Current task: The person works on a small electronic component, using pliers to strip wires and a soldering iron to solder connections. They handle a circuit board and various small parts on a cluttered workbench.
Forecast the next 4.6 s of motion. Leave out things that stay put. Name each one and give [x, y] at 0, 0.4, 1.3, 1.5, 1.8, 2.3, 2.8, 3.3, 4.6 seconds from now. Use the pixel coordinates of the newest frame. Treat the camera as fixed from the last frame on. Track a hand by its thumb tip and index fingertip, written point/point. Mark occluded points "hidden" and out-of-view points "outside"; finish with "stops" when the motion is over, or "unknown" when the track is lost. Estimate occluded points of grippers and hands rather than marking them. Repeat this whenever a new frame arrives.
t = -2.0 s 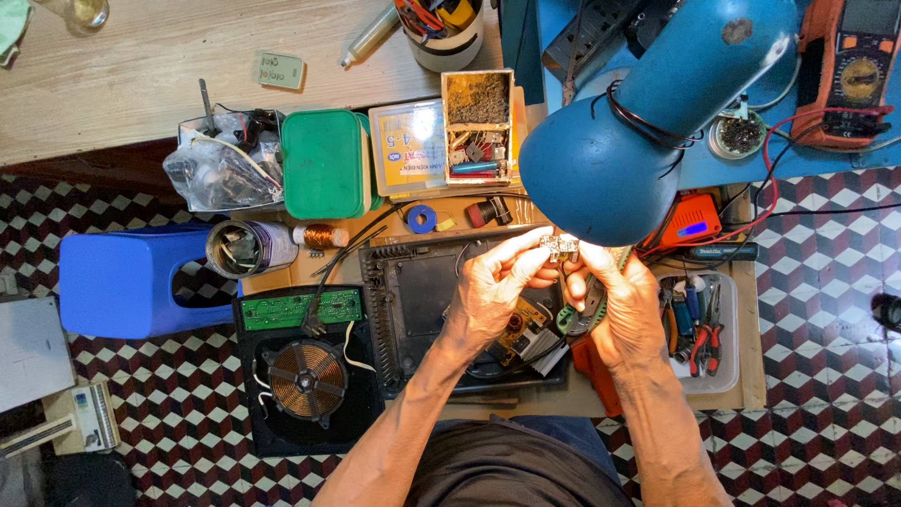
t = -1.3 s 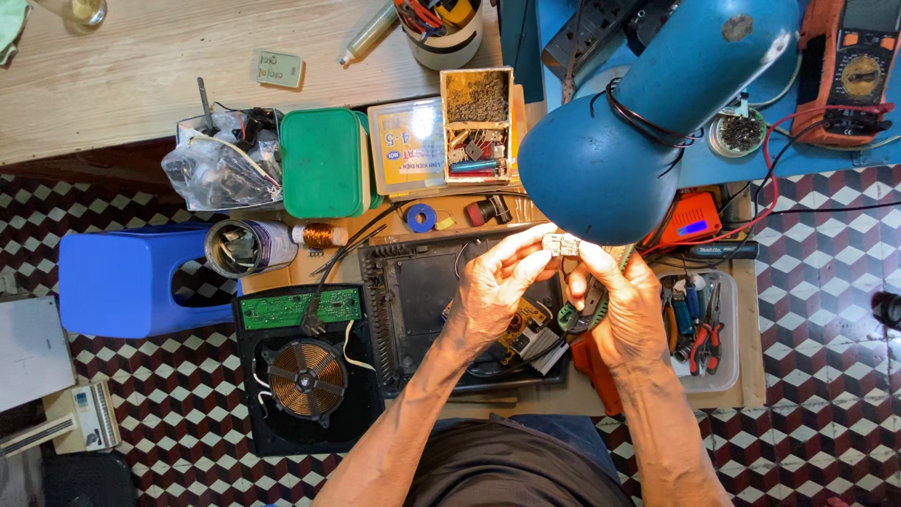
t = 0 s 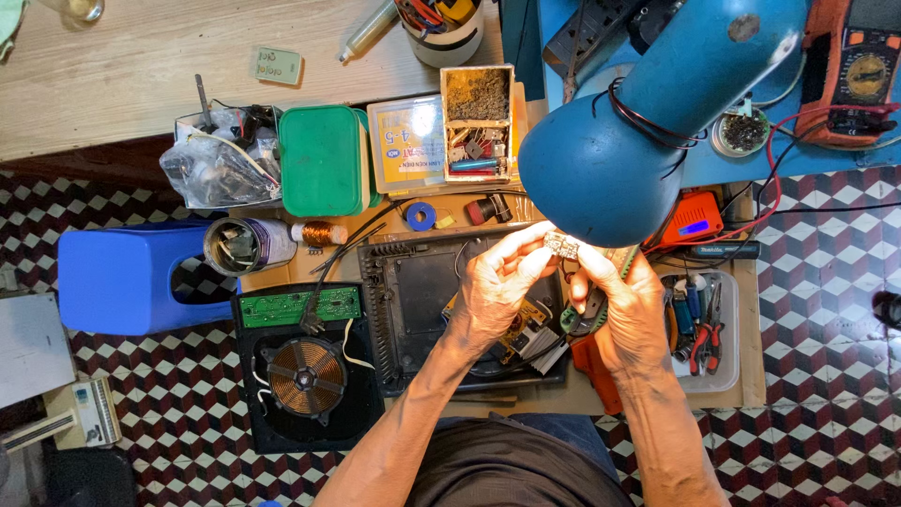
right hand: [588, 253]/[586, 242] [585, 254]/[582, 245] [579, 260]/[580, 251] [578, 260]/[578, 250] [572, 261]/[574, 251] [598, 248]/[589, 245] [579, 250]/[575, 248] [576, 257]/[574, 246] [570, 260]/[568, 249]

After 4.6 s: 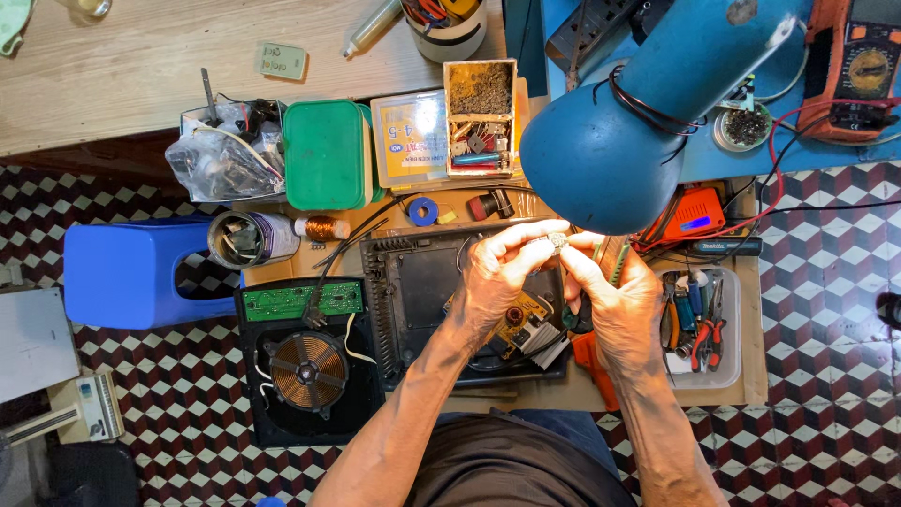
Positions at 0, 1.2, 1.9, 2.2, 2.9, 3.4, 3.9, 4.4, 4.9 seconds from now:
small switch component with wires: [558, 239] [554, 240] [524, 270] [521, 296] [505, 318] [508, 326] [504, 375] [509, 358] [517, 388]
green-handled cutters: [605, 282] [602, 282] [602, 356] [560, 407] [567, 426] [571, 428] [658, 411] [569, 440] [602, 423]
left hand: [550, 244]/[563, 228] [545, 246]/[558, 224] [511, 266]/[519, 244] [505, 300]/[510, 265] [536, 333]/[544, 304] [536, 331]/[539, 320] [534, 393]/[534, 380] [531, 359]/[539, 349] [554, 397]/[553, 386]
right hand: [569, 254]/[568, 243] [569, 254]/[567, 241] [623, 304]/[586, 285] [562, 357]/[555, 306] [548, 361]/[548, 309] [543, 362]/[548, 307] [662, 323]/[673, 279] [547, 386]/[545, 326] [592, 337]/[584, 304]

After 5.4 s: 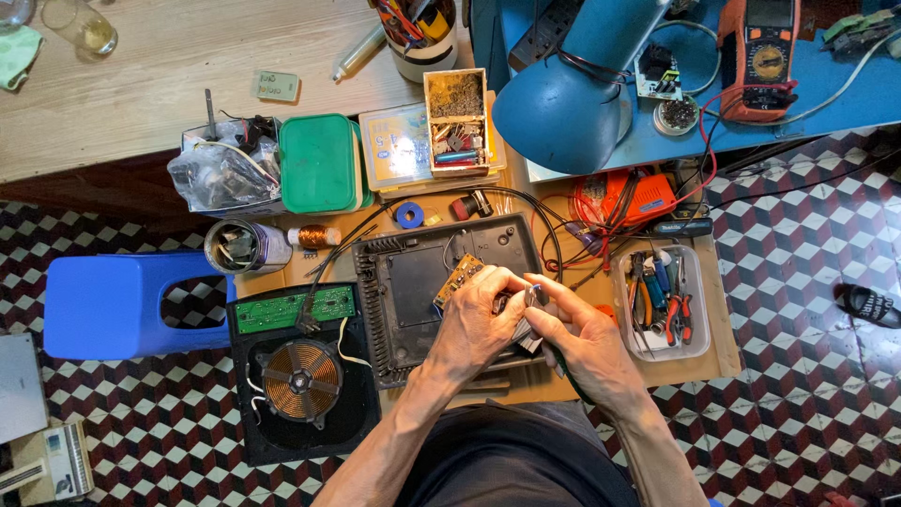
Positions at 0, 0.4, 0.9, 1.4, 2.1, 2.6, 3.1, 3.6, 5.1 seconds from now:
small switch component with wires: [504, 300] [518, 295] [472, 307] [501, 331] [505, 368] [504, 387] [573, 405] [570, 431] [540, 383]
green-handled cutters: [560, 359] [563, 358] [688, 340] [680, 336] [679, 315] [679, 300] stops
left hand: [528, 295]/[524, 293] [527, 289]/[526, 282] [501, 293]/[502, 296] [515, 320]/[519, 321] [505, 350]/[508, 360] [501, 367]/[503, 373] [566, 389]/[569, 393] [559, 416]/[563, 416] [538, 365]/[548, 364]
right hand: [533, 316]/[530, 278] [533, 304]/[528, 276] [668, 279]/[677, 269] [688, 284]/[685, 284] [652, 302]/[647, 296] [621, 327]/[632, 322] [616, 279]/[613, 272] [609, 265]/[610, 262] [698, 354]/[694, 345]

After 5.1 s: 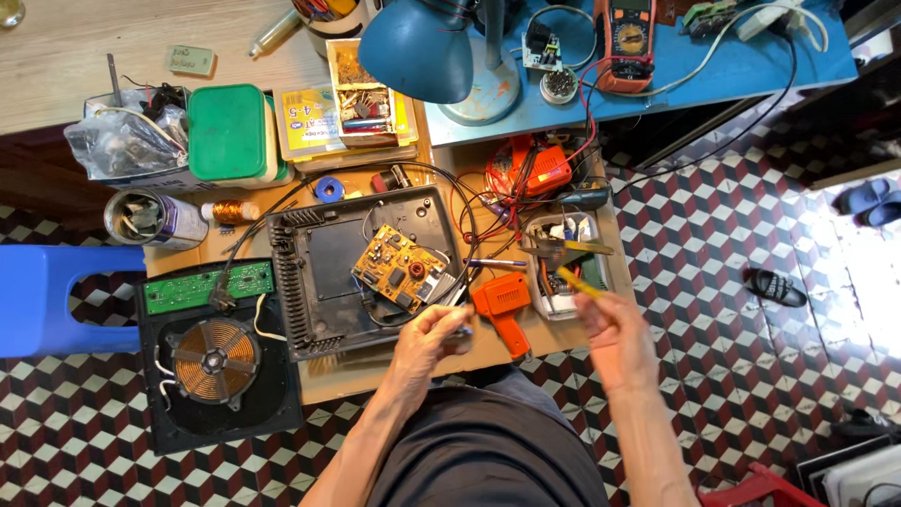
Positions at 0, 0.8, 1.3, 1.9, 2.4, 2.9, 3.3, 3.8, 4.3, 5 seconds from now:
small switch component with wires: [459, 332] [351, 334] [407, 298] [400, 290] [428, 258] [385, 206] [376, 197] [377, 199] [377, 203] [391, 240]
yellow-handled wire stripper: [566, 262] [376, 315] [433, 292] [423, 284] [448, 272] [470, 218] [432, 205] [433, 207] [440, 219] [446, 241]
blue and white pen-like tool: [496, 263] [490, 262] [548, 249] [552, 267] stops
left hand: [456, 314]/[468, 315] [356, 317]/[368, 318] [414, 284]/[422, 289] [409, 277]/[417, 282] [427, 243]/[436, 250] [403, 190]/[408, 197] [395, 184]/[396, 181] [398, 188]/[399, 186] [393, 190]/[393, 184] [399, 220]/[409, 224]
right hand: [606, 303]/[603, 297] [507, 263]/[507, 261] [549, 253]/[549, 253] [551, 257]/[554, 260] [482, 281]/[473, 276] [459, 238]/[458, 229] [437, 228]/[444, 186] [436, 227]/[443, 187] [446, 235]/[452, 215] [454, 246]/[450, 238]

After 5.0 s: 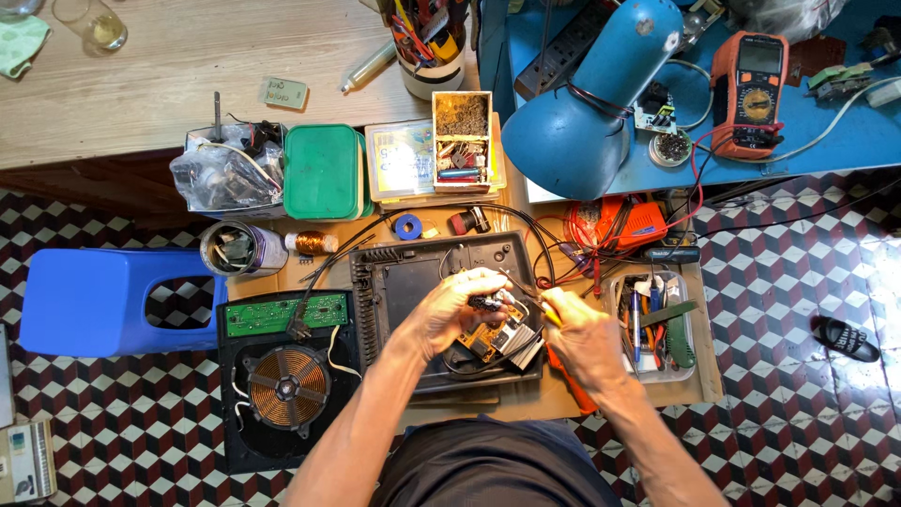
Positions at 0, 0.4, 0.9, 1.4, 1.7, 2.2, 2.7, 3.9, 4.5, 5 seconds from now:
small switch component with wires: [486, 300] [483, 301] [476, 293] [488, 283] [491, 278] [478, 272] stops
yellow-handled wire stripper: [539, 303] [512, 299] [592, 273] [566, 257] [563, 250] [531, 299] stops
left hand: [497, 281]/[504, 285] [485, 275]/[491, 279] [494, 285]/[500, 286] [507, 276]/[506, 275] [513, 278]/[511, 275] [502, 270]/[503, 263] stops
right hand: [547, 309]/[543, 300] [509, 308]/[516, 319] [565, 291]/[557, 300] [524, 278]/[526, 269] [526, 269]/[528, 260] [522, 308]/[530, 286] [528, 312]/[543, 276] [542, 312]/[543, 299] [528, 308]/[546, 280] [542, 305]/[543, 294]

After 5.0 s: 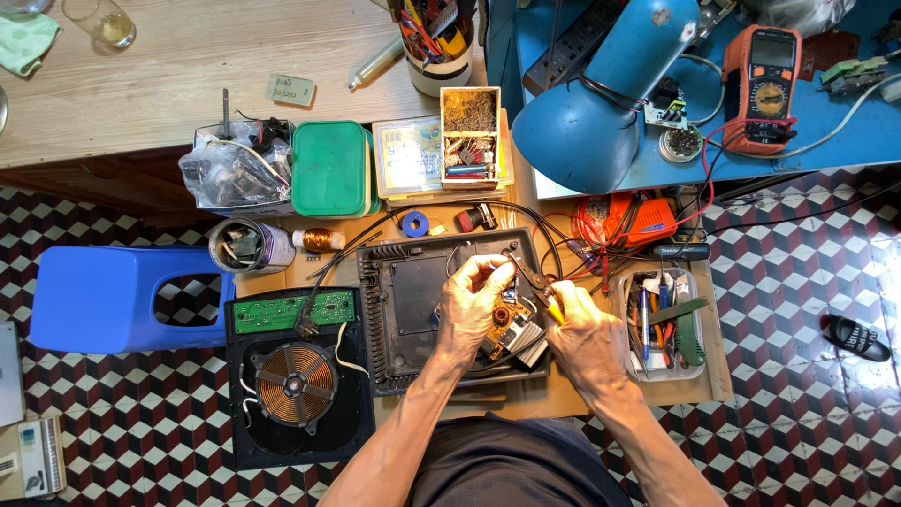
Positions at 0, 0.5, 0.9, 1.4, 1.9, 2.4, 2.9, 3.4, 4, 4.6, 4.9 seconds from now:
small switch component with wires: [487, 276] [491, 306] [528, 307] [570, 423] [520, 294] [518, 294] [521, 310] [521, 317] [517, 324] [414, 343] [393, 365]
yellow-handled wire stripper: [543, 293] [535, 306] [555, 320] [595, 312] [627, 306] [639, 313] [656, 322] stops
left hand: [510, 269]/[510, 264] [498, 286]/[503, 288] [525, 295]/[533, 296] [573, 388]/[578, 390] [534, 290]/[543, 284] [540, 294]/[542, 281] [545, 315]/[545, 302] [537, 321]/[538, 310] [528, 327]/[531, 317] [410, 321]/[421, 320] [386, 344]/[399, 340]
right hand: [552, 305]/[554, 294] [547, 314]/[547, 301] [546, 325]/[546, 332] [671, 311]/[652, 317] [619, 308]/[627, 319] [618, 298]/[614, 288] [561, 316]/[561, 295] [569, 314]/[557, 315] [550, 330]/[548, 322] [622, 346]/[609, 355] [606, 334]/[605, 325]

